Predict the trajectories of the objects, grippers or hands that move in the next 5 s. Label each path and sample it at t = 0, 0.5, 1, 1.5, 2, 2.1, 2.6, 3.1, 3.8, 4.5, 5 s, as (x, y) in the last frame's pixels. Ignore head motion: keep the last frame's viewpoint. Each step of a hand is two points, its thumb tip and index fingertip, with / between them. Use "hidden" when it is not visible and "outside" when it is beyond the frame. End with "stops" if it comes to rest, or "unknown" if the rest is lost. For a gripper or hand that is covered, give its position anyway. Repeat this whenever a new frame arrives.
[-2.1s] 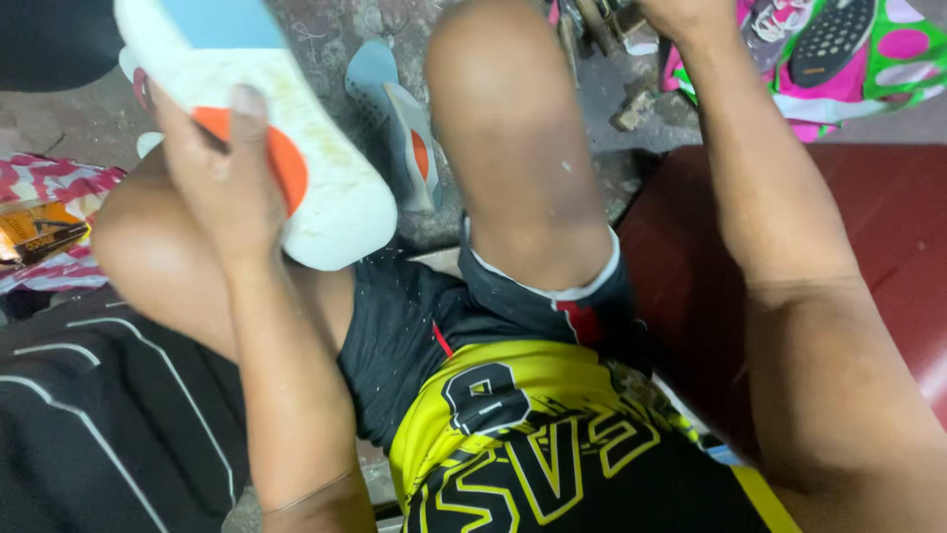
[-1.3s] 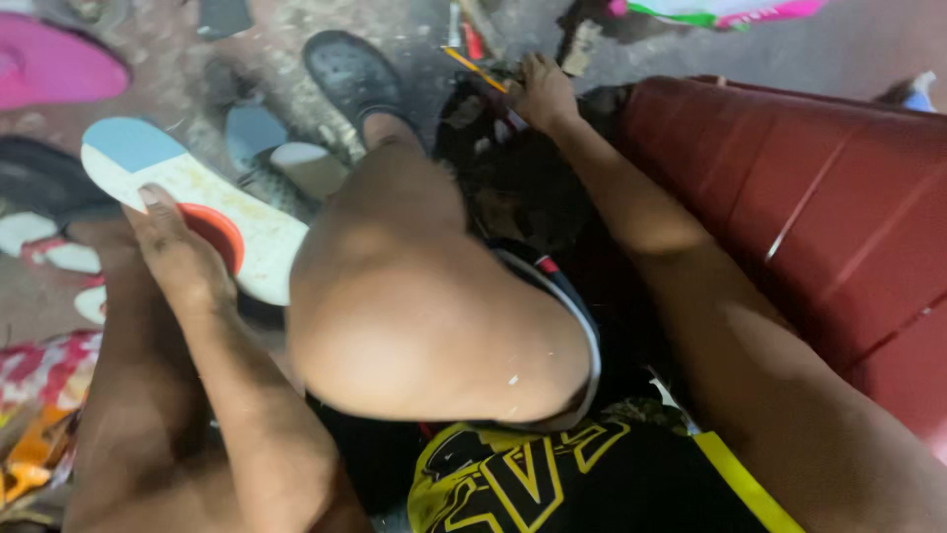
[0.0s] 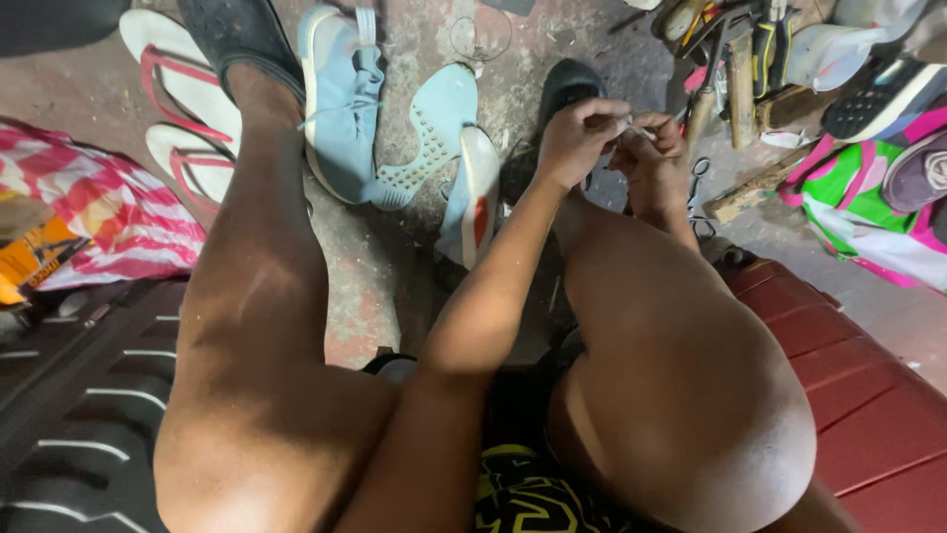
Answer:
light blue sneaker with white and orange sole: (340, 104) (340, 104) (340, 104) (340, 104) (340, 104) (340, 104) (340, 104) (340, 104) (340, 104) (340, 104) (346, 52)
small grey cloth scrap: (633, 127) (618, 119) (603, 119) (591, 118) (598, 116) (601, 116) (636, 53) (587, 30) (565, 44) (610, 88) (615, 101)
small clear glass bottle: hidden outside outside outside outside outside outside (578, 58) (572, 62) outside outside
left hand: (639, 106)/(643, 95) (614, 124)/(624, 87) (600, 129)/(595, 108) (581, 120)/(580, 110) (578, 8)/outside (583, 5)/outside (581, 47)/outside (546, 114)/(550, 47) (538, 121)/(531, 63) (568, 47)/outside (360, 43)/(279, 18)
right hand: (626, 115)/(630, 107) (623, 101)/(605, 98) (607, 101)/(601, 99) (595, 103)/(592, 95) (603, 104)/(603, 100) (608, 107)/(609, 101) (638, 63)/(639, 62) (602, 39)/(604, 28) (578, 43)/(572, 38) (624, 92)/(619, 85) (627, 103)/(623, 100)

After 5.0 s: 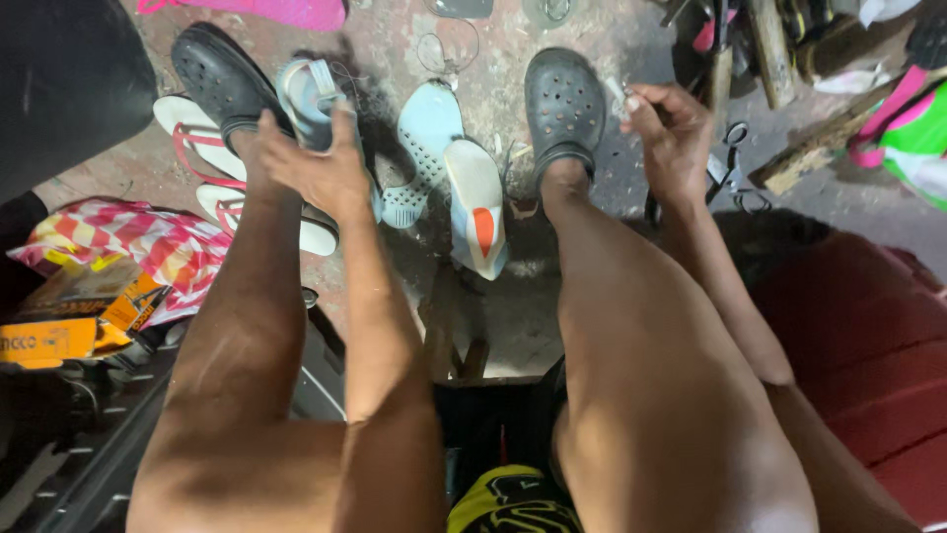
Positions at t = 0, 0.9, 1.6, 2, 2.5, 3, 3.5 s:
light blue sneaker with white and orange sole: (318, 118) (246, 331) (478, 475) (592, 324) (535, 457) outside outside
small grey cloth scrap: (618, 98) outside (826, 418) outside outside outside outside
left hand: (341, 96)/(263, 94) (40, 382)/(151, 171) (340, 434)/(468, 357) (529, 255)/(537, 155) (451, 399)/(485, 304) outside/(524, 488) outside
right hand: (631, 100)/(628, 95) outside outside outside outside outside outside

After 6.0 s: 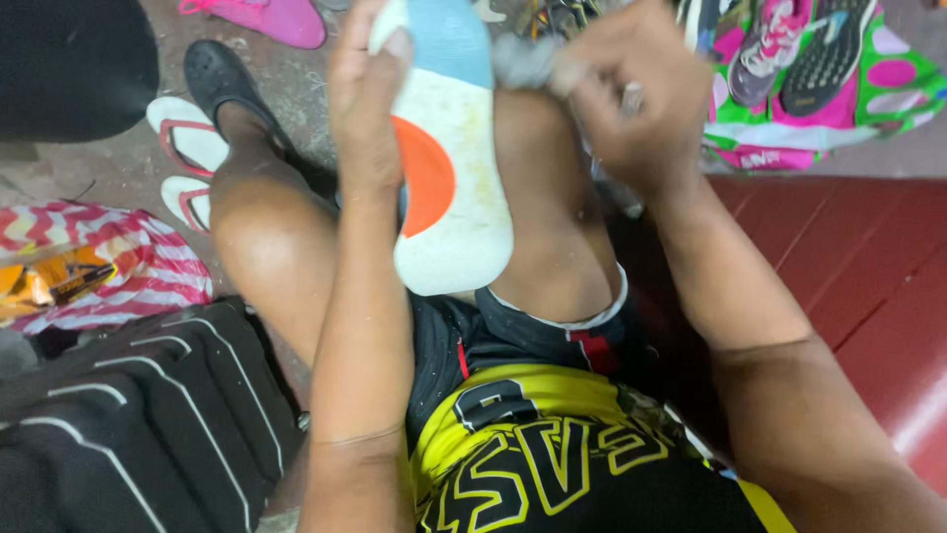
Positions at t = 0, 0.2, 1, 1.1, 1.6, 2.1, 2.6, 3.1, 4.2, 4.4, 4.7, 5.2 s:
light blue sneaker with white and orange sole: (448, 148) (394, 154) (397, 134) (402, 130) (410, 135) (416, 137) (421, 155) (409, 161) (358, 182) (344, 197) (340, 200) (367, 180)
metal scissors: hidden (595, 156) (595, 156) (592, 151) (605, 147) (650, 31) (476, 100) (499, 117) (390, 19) (359, 33) (350, 81) (378, 119)
left hand: (387, 48)/(390, 4) (306, 44)/(325, 4) (286, 34)/(334, 10) (291, 27)/(353, 8) (323, 3)/(394, 8) (288, 12)/outside (258, 19)/outside (236, 31)/outside (116, 143)/(245, 19) (125, 158)/(251, 22) (127, 153)/(253, 19) (136, 141)/(269, 6)
right hand: (587, 74)/(592, 68) (608, 60)/(609, 62) (586, 156)/(603, 137) (582, 154)/(601, 138) (592, 132)/(614, 113) outside (467, 105)/(487, 94) (485, 115)/(500, 103) (378, 62)/(392, 40) (335, 79)/(334, 61) (331, 95)/(330, 85) (373, 125)/(358, 112)

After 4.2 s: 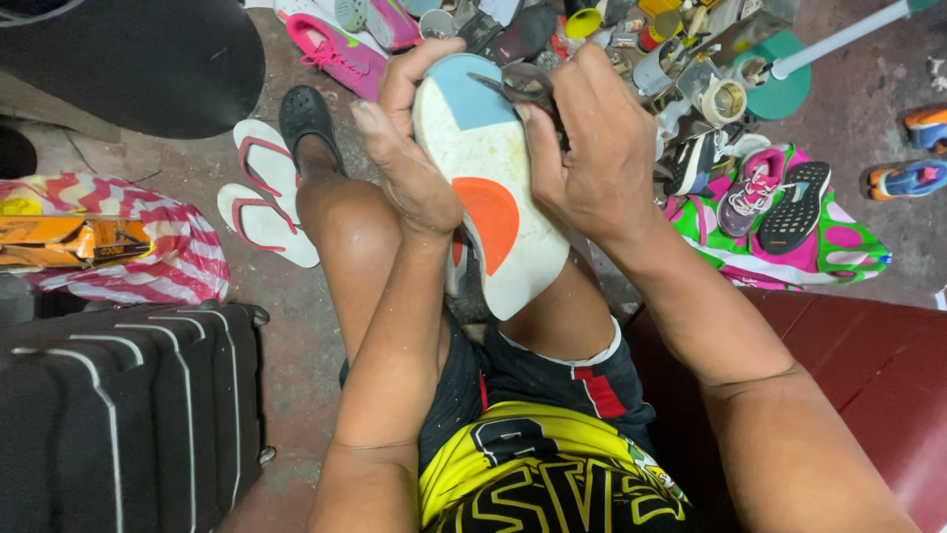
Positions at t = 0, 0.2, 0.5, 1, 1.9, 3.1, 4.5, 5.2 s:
light blue sneaker with white and orange sole: (491, 185) (482, 191) (476, 194) (489, 190) (506, 195) (401, 217) (354, 216) (362, 221)
metal scissors: (530, 92) (510, 94) (490, 123) (493, 157) (553, 94) (507, 210) (392, 260) (405, 237)
left hand: (354, 110)/(453, 63) (365, 118)/(457, 66) (367, 116)/(458, 64) (352, 115)/(461, 62) (451, 76)/(486, 66) (348, 281)/(284, 204) (381, 266)/(296, 255) (389, 267)/(302, 256)
right hand: (534, 109)/(555, 97) (507, 111)/(521, 97) (499, 121)/(512, 111) (510, 151)/(512, 136) (573, 97)/(562, 80) (488, 209)/(477, 201) (378, 280)/(367, 263) (386, 264)/(378, 246)

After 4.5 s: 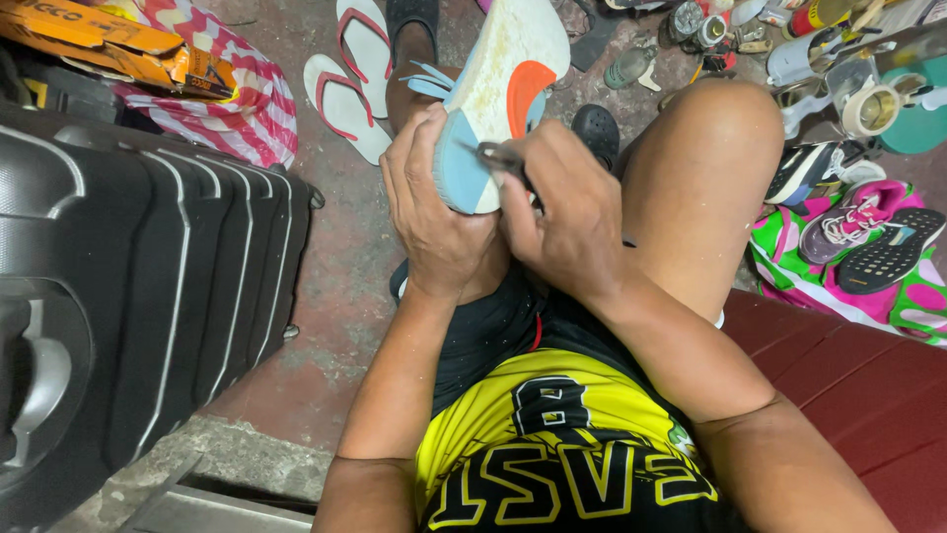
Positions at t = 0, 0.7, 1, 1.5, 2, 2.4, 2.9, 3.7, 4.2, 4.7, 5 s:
light blue sneaker with white and orange sole: (500, 92) (505, 101) (505, 100) (500, 105) (501, 102) (499, 108) (496, 108) (490, 119) (484, 123) stops
metal scissors: (509, 160) (533, 139) (530, 140) (516, 162) (511, 169) (512, 162) (520, 152) (489, 191) (476, 196) (472, 205) (472, 205)
left hand: (500, 161)/(432, 114) (506, 166)/(438, 117) (507, 163)/(439, 117) (503, 167)/(441, 119) (503, 165)/(439, 120) (506, 167)/(435, 123) (502, 169)/(434, 129) (494, 171)/(430, 126) (491, 179)/(422, 123) (491, 187)/(420, 123) (489, 188)/(424, 127)
right hand: (505, 170)/(505, 146) (519, 155)/(521, 130) (520, 153)/(522, 130) (513, 170)/(513, 148) (510, 175)/(510, 156) (511, 176)/(508, 154) (511, 165)/(517, 143) (502, 197)/(494, 177) (493, 192)/(487, 176) (492, 203)/(480, 184) (493, 200)/(479, 183)

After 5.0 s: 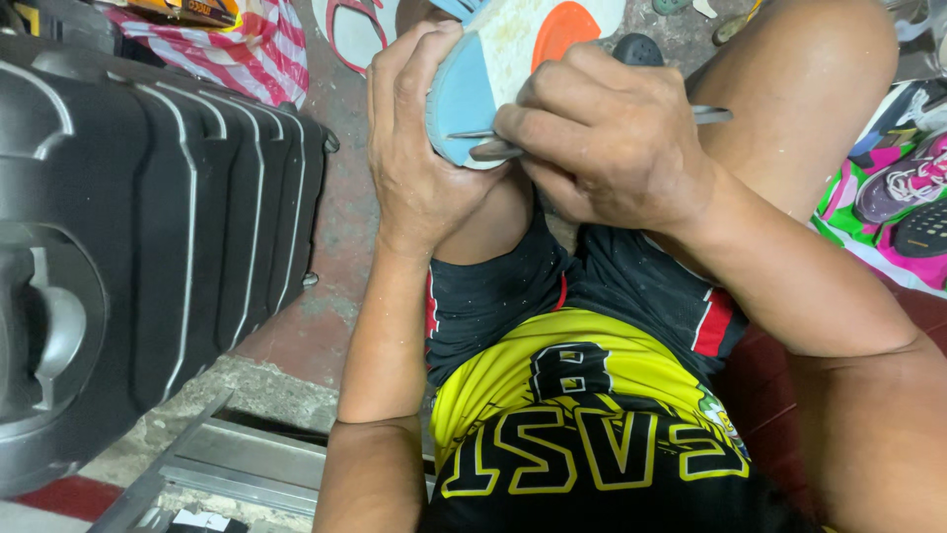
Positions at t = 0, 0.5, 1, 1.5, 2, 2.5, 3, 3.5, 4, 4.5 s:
light blue sneaker with white and orange sole: (515, 47) (508, 44) (501, 46) (505, 61) (505, 63) (508, 51) (492, 73) (502, 83) (489, 82) (445, 92)
metal scissors: (499, 142) (493, 131) (537, 127) (546, 63) (556, 44) (516, 101) outside outside (511, 35) (657, 51)
left hand: (519, 123)/(443, 42) (520, 127)/(442, 32) (527, 127)/(424, 24) (530, 131)/(427, 83) (531, 132)/(439, 79) (532, 143)/(422, 88) (533, 156)/(416, 104) (521, 184)/(409, 135) (523, 182)/(411, 130) (430, 217)/(330, 133)
right hand: (523, 137)/(508, 113) (524, 135)/(505, 114) (556, 119)/(537, 101) (543, 88)/(555, 63) (523, 82)/(543, 64) (530, 87)/(552, 71) (540, 37)/(569, 31) outside (513, 41)/(516, 5) outside

